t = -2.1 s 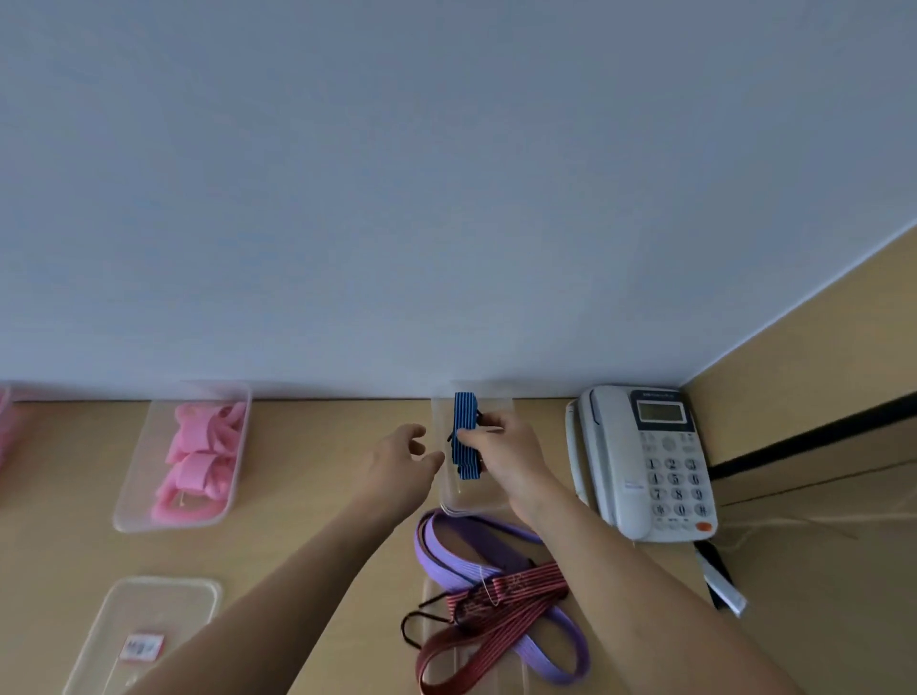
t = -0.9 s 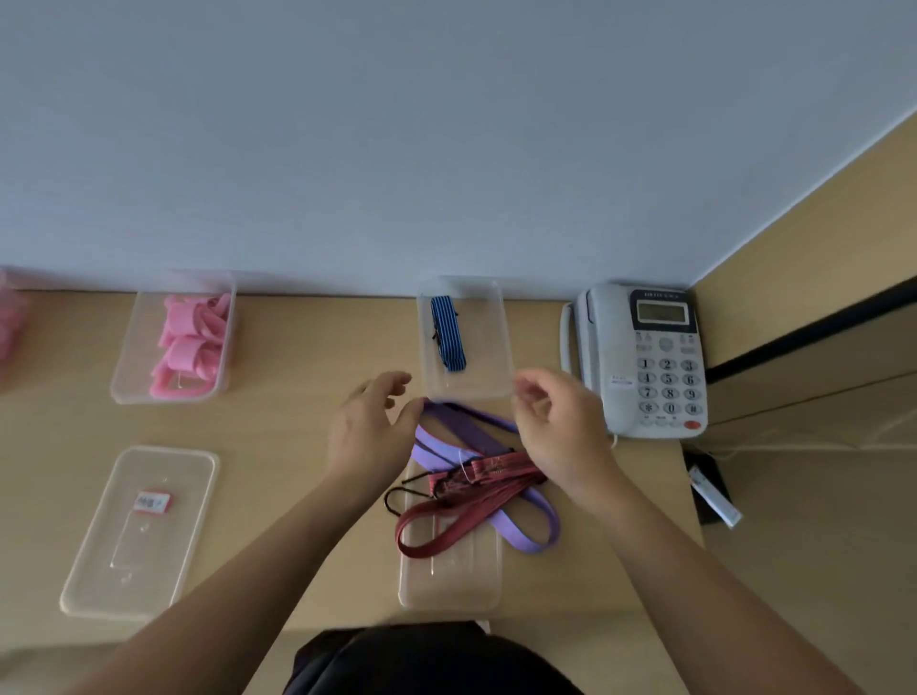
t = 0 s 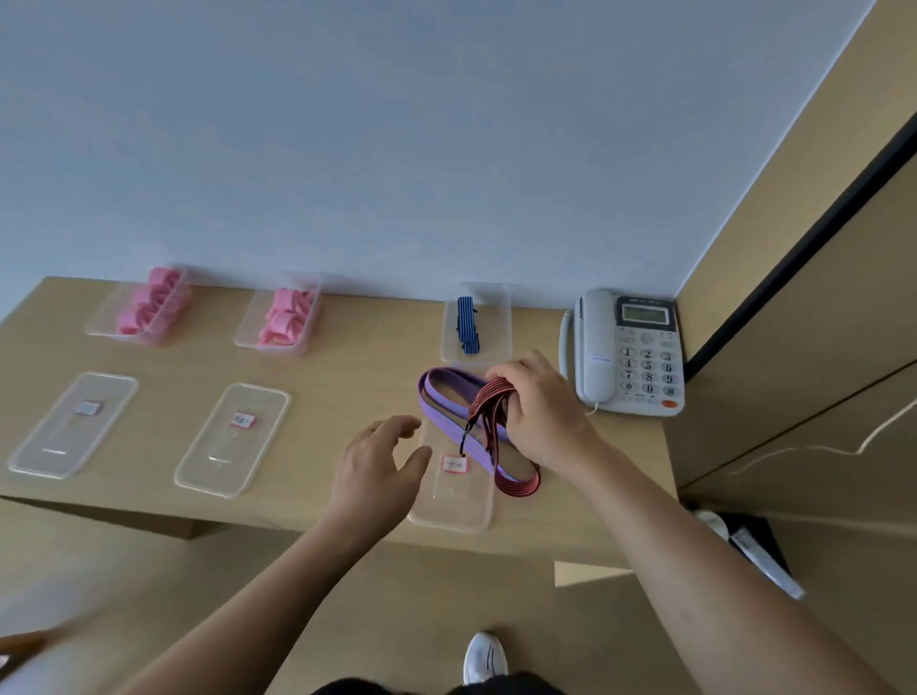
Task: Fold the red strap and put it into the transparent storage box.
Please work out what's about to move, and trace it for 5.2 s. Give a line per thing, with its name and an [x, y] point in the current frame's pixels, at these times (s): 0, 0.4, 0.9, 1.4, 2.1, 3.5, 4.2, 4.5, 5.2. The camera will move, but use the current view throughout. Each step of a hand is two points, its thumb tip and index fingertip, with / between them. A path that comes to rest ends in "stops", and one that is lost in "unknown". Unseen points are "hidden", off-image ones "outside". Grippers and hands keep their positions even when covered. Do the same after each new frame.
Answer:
red striped strap: [494, 416] [430, 428] outside outside outside [395, 649] [394, 681] [393, 688] outside
left hand: [422, 446]/[419, 421] [375, 444]/[374, 419] [162, 527]/[163, 559] [224, 660]/outside outside/[407, 643] [377, 545]/[441, 542] [396, 589]/[448, 562] [378, 621]/[418, 574] [335, 666]/[470, 648]
right hand: [520, 396]/[490, 377] [486, 399]/[428, 375] [177, 658]/[182, 619] [204, 675]/[149, 678] [465, 655]/[399, 683] [446, 596]/[432, 558] [407, 624]/[424, 544] [404, 628]/[410, 570] [479, 660]/[463, 651]

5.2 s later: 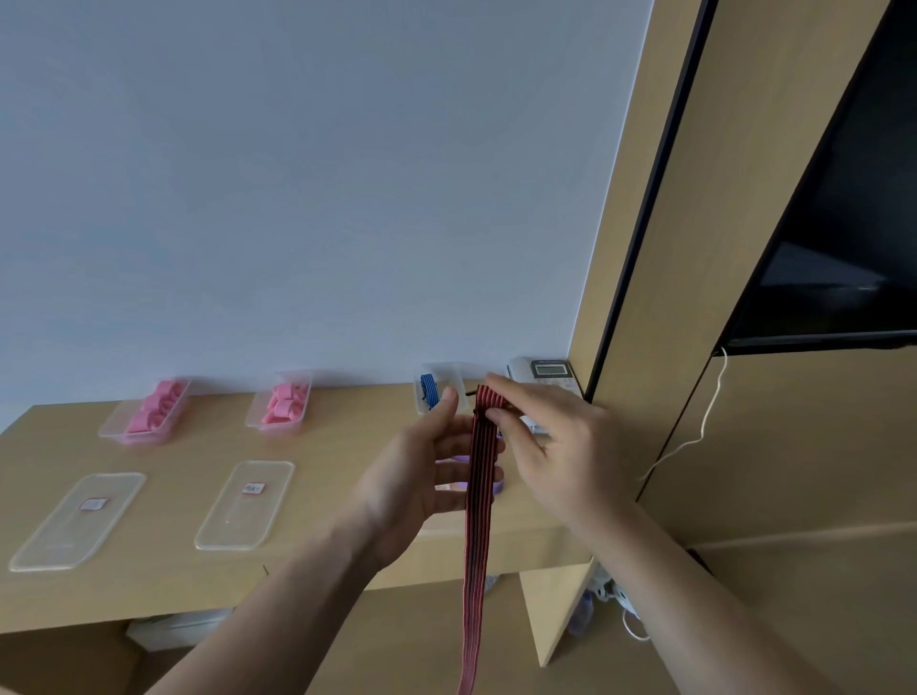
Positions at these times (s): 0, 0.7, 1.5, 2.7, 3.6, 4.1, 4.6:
red striped strap: [483, 451] [475, 455] [475, 464] [472, 469] [473, 458] [481, 448] [469, 464]
left hand: [457, 389]/[495, 430] [464, 434]/[485, 412] [464, 450]/[483, 426] [467, 429]/[487, 429] [463, 431]/[485, 449] [459, 436]/[491, 462] [459, 419]/[488, 436]
right hand: [502, 404]/[498, 373] [491, 460]/[480, 440] [478, 447]/[466, 415] [480, 473]/[478, 454] [477, 443]/[474, 415] [495, 423]/[491, 384] [486, 455]/[482, 436]

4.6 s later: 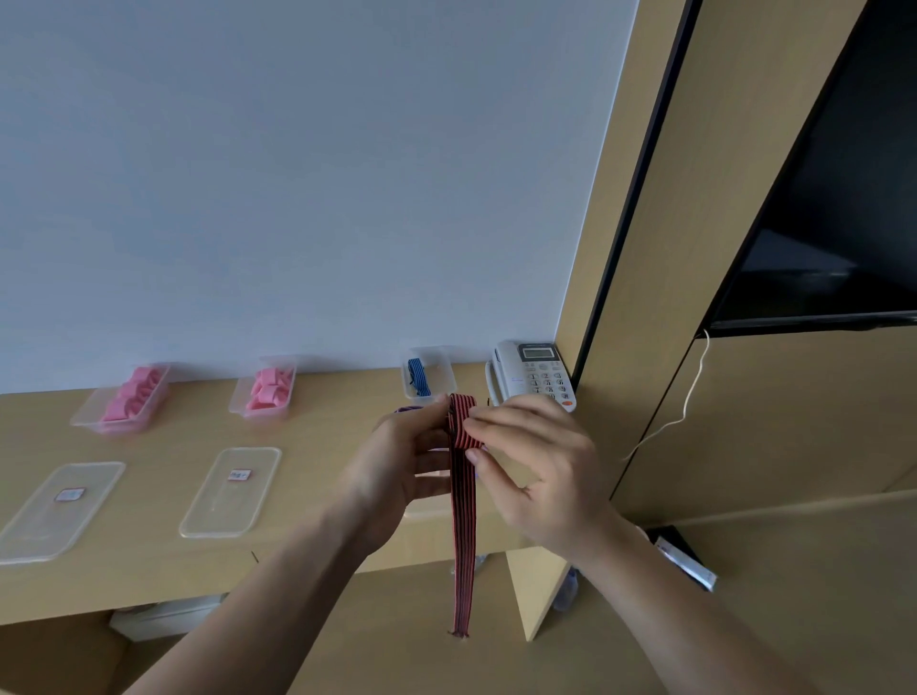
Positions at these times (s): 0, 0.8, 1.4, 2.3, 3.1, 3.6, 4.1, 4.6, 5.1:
red striped strap: [463, 444] [470, 443] [487, 428] [464, 450] [476, 444] [492, 426] [476, 463] [464, 468] [476, 465]
left hand: [452, 399]/[481, 416] [465, 427]/[481, 410] [466, 415]/[494, 445] [456, 400]/[480, 414] [465, 409]/[485, 419] [471, 418]/[500, 449] [457, 405]/[488, 441] [463, 435]/[479, 428] [481, 447]/[464, 415]
right hand: [479, 435]/[476, 415] [478, 422]/[466, 395] [498, 405]/[495, 364] [473, 459]/[467, 441] [476, 437]/[470, 397] [498, 409]/[500, 366] [500, 431]/[489, 415] [476, 494]/[477, 462] [470, 470]/[467, 415]

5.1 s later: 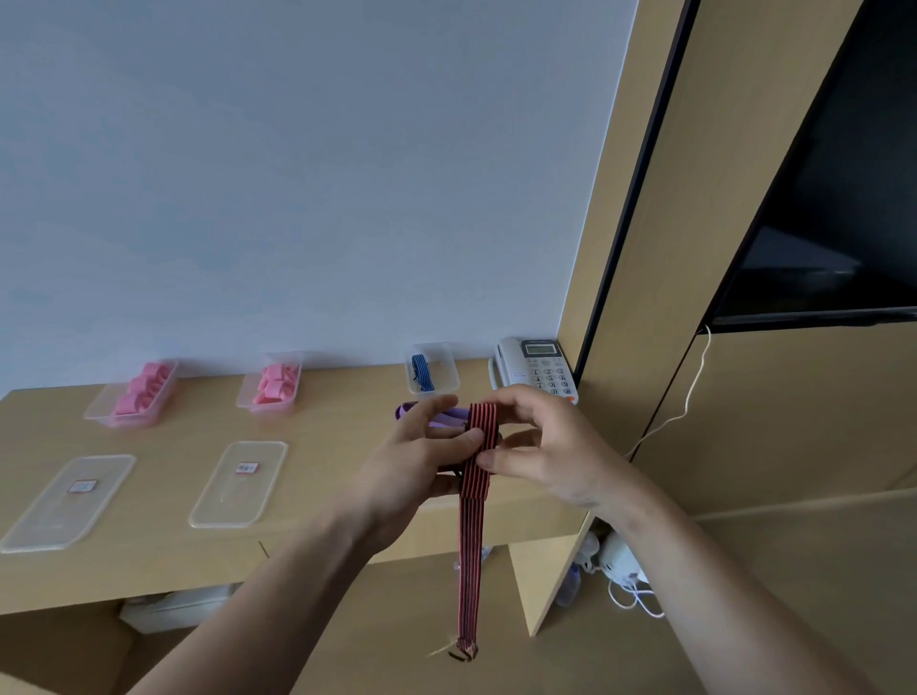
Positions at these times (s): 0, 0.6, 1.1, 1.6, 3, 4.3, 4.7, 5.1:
red striped strap: [479, 451] [487, 431] [474, 451] [461, 450] [502, 427] [476, 451] [488, 457] [498, 438]
left hand: [483, 434]/[467, 405] [463, 413]/[495, 455] [456, 399]/[484, 427] [465, 420]/[477, 422] [481, 417]/[510, 458] [477, 424]/[495, 417] [497, 439]/[498, 427] [482, 425]/[509, 456]
right hand: [473, 455]/[470, 403] [489, 427]/[486, 371] [494, 421]/[483, 393] [474, 480]/[470, 451] [503, 421]/[506, 357] [501, 464]/[487, 432] [484, 467]/[484, 398] [499, 442]/[503, 368]

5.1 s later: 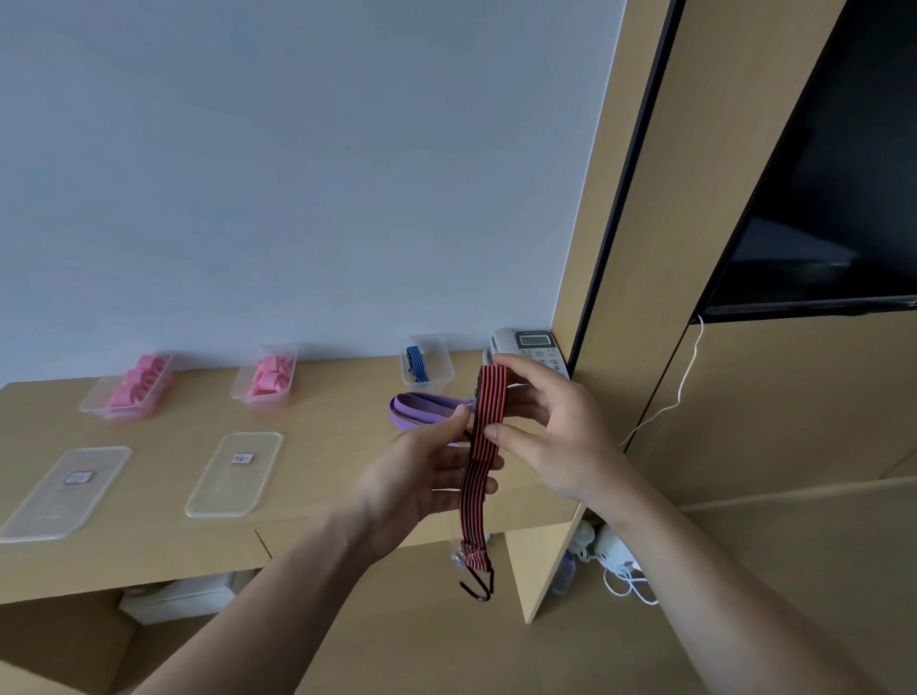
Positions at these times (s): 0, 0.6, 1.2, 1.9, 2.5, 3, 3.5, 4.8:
red striped strap: [486, 423] [479, 428] [465, 441] [490, 425] [496, 390] [503, 398] [441, 350] [427, 352]
left hand: [469, 409]/[497, 441] [462, 401]/[496, 435] [468, 417]/[485, 406] [497, 407]/[502, 430] [499, 372]/[507, 394] [510, 384]/[510, 400] [443, 337]/[451, 349] [405, 367]/[397, 353]
right hand: [486, 426]/[490, 354] [490, 422]/[492, 381] [485, 453]/[486, 442] [494, 426]/[488, 369] [521, 456]/[516, 428] [519, 402]/[511, 386] [453, 351]/[450, 348] [426, 357]/[430, 357]

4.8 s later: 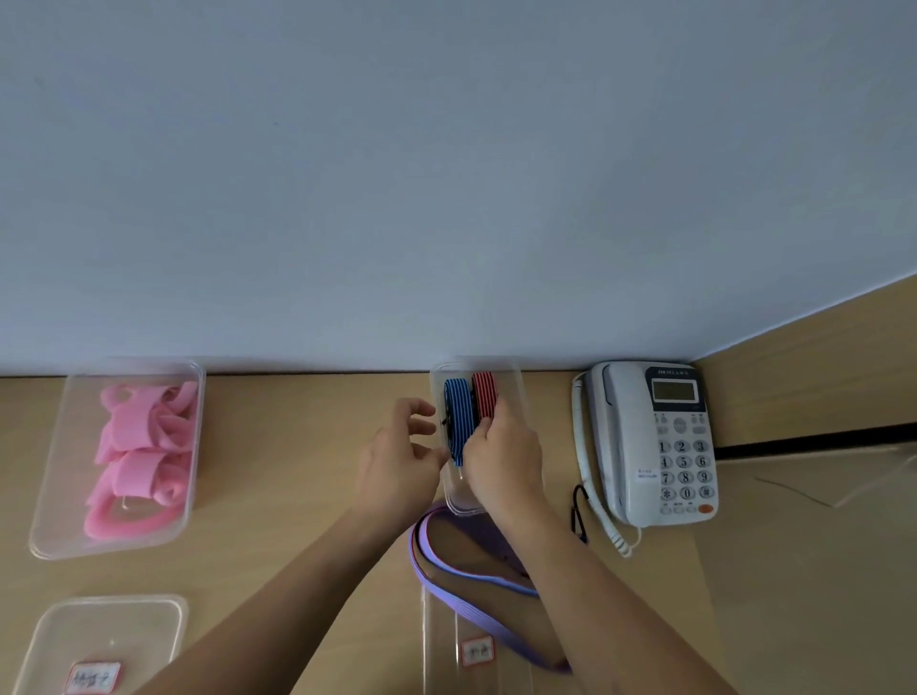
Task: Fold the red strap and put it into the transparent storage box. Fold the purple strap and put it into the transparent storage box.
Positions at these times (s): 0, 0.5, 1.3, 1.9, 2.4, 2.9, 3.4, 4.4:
red striped strap: [484, 396] [495, 425] stops
purple strap: [473, 580] [473, 580] [514, 571] outside outside hidden hidden hidden
left hand: [443, 443]/[430, 411] [435, 466]/[427, 436] [444, 561]/[454, 524] outside unknown
right hand: [485, 419]/[488, 407] [527, 442]/[535, 434] [543, 592]/[556, 581] outside outside unknown

